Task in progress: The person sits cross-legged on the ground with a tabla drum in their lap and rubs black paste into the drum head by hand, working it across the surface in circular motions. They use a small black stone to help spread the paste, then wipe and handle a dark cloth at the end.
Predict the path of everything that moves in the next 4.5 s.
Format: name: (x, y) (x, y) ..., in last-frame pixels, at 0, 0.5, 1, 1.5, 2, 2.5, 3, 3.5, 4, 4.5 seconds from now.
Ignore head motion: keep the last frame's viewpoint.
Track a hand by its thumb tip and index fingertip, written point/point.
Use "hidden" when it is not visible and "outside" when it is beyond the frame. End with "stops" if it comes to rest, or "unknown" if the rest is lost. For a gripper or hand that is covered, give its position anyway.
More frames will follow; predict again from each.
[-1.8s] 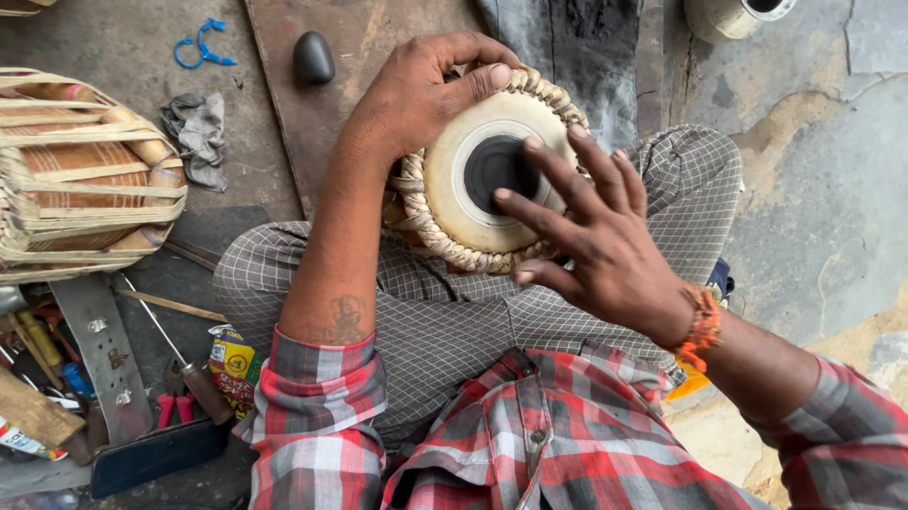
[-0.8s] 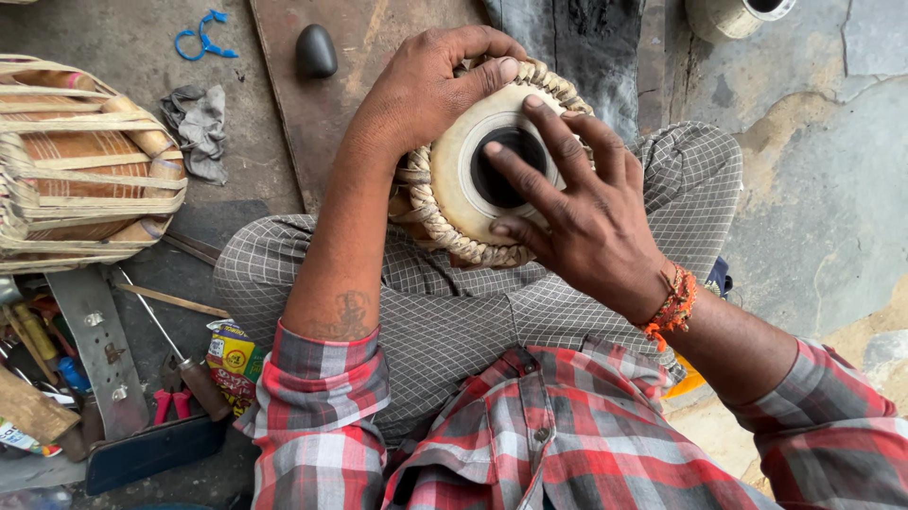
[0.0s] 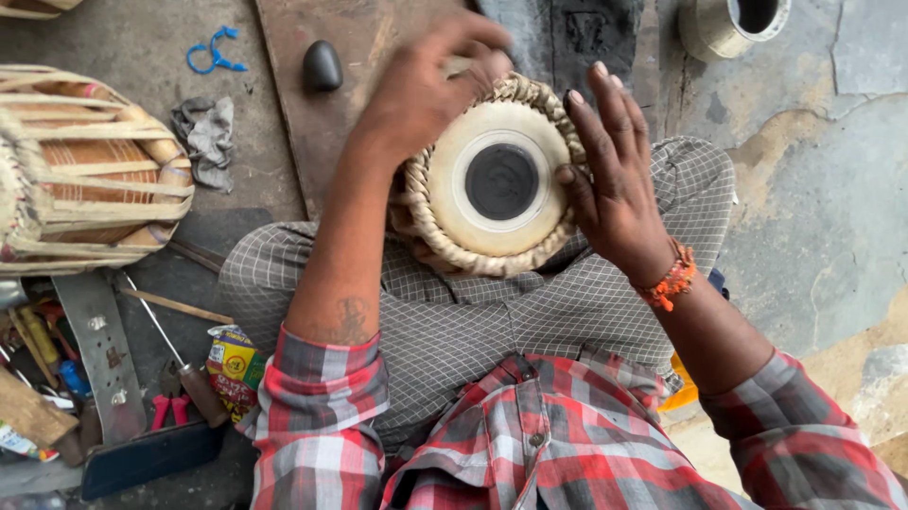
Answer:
left hand: (503, 64)/(497, 41) (515, 95)/(518, 63) (519, 92)/(514, 64) (510, 90)/(513, 62) (472, 71)/(426, 82) (510, 88)/(507, 66) (509, 87)/(508, 64) (500, 77)/(495, 54) (505, 101)/(510, 76) (508, 94)/(512, 72)
right hand: (562, 165)/(573, 98) (529, 261)/(520, 194) (492, 266)/(481, 193) (503, 233)/(507, 160) (557, 182)/(554, 120) (498, 282)/(483, 211) (490, 248)/(484, 172) (499, 235)/(501, 168) (515, 271)/(503, 202) (495, 255)/(483, 182)

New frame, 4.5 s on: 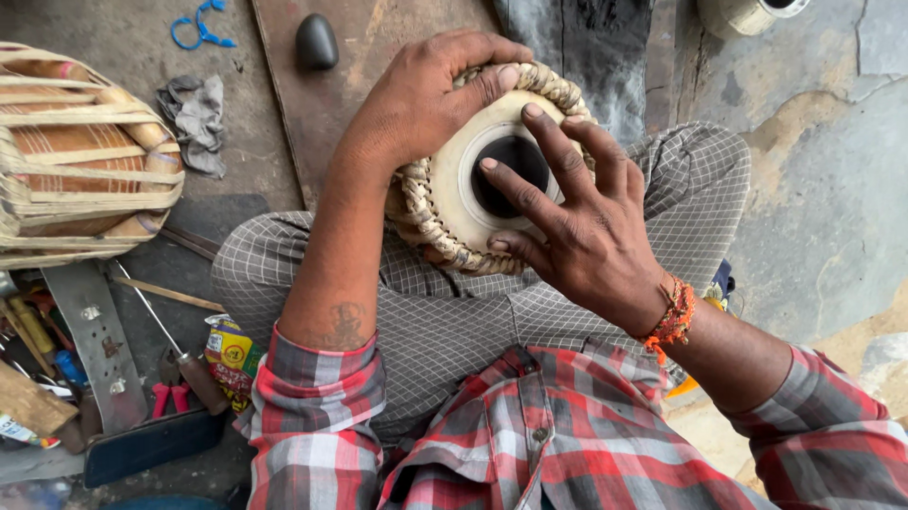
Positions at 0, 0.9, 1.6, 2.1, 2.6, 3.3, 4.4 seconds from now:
small tabla drum with black center: (502, 176) (517, 175) (500, 156) (507, 160) (521, 155) (506, 167) (500, 145)
left hand: (514, 75)/(519, 51) (508, 32)/outside (516, 69)/(522, 46) (510, 69)/(511, 49) (468, 91)/(473, 66) (436, 103)/(448, 78) (173, 172)/(161, 152)
right hand: (498, 246)/(487, 171) (565, 158)/(579, 82) (498, 247)/(488, 174) (501, 227)/(502, 146) (663, 10)/outside (498, 89)/(504, 13) (545, 48)/(551, 7)

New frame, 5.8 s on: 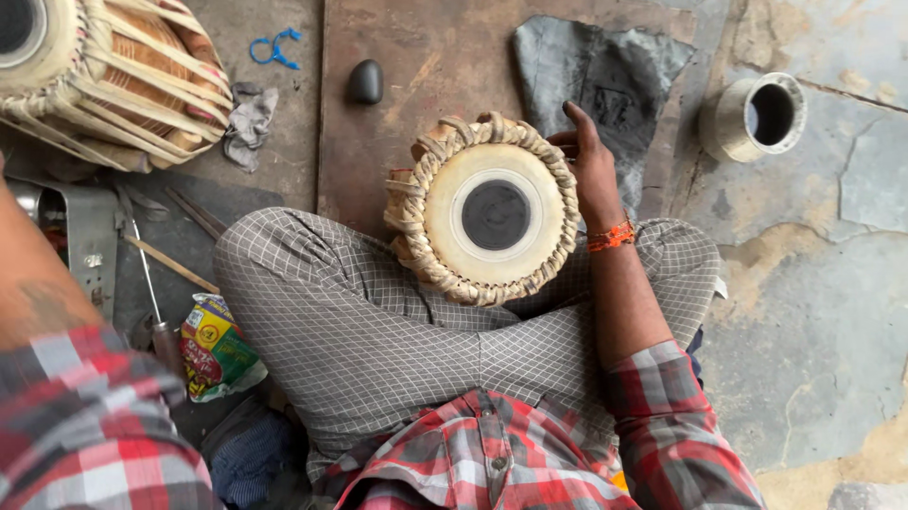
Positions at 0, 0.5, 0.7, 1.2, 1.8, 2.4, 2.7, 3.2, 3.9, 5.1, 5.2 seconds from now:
curved metal scraper blade: hidden hidden (184, 280) hidden hidden (615, 58) (606, 67) (619, 66) (605, 63) (631, 78) (630, 79)
left hand: (15, 51)/outside (198, 268)/(165, 253) (217, 293)/(203, 272) (195, 276)/(191, 267) (487, 51)/(496, 43) (575, 69)/(583, 54) (571, 64)/(601, 41) (587, 53)/(616, 31) (563, 57)/(577, 55) (589, 74)/(605, 67) (591, 75)/(607, 69)
right hand: (542, 153)/(570, 106) (557, 144)/(580, 98) (558, 141)/(576, 97) (544, 143)/(569, 97) (628, 68)/(604, 43) (652, 72)/(640, 64) (664, 75)/(650, 56) (674, 83)/(664, 67) (675, 66)/(679, 59) (666, 76)/(649, 62) (667, 77)/(651, 66)

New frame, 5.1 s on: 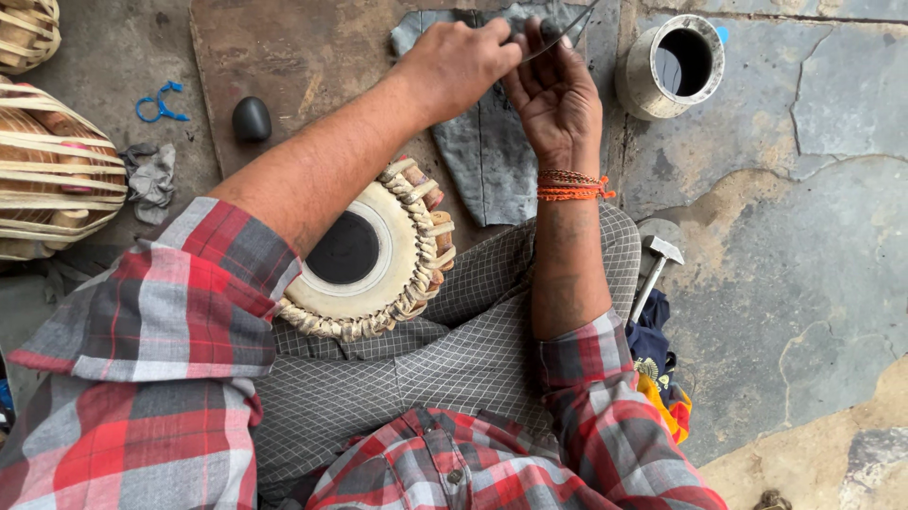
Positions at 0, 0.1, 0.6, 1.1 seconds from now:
curved metal scraper blade: (531, 55) (530, 56) (517, 38) (402, 23)
left hand: (488, 60)/(500, 50) (490, 61)/(503, 51) (498, 60)/(488, 58) (368, 67)/(352, 72)
right hand: (570, 44)/(551, 33) (572, 45)/(556, 37) (557, 43)/(540, 46) (550, 54)/(545, 33)

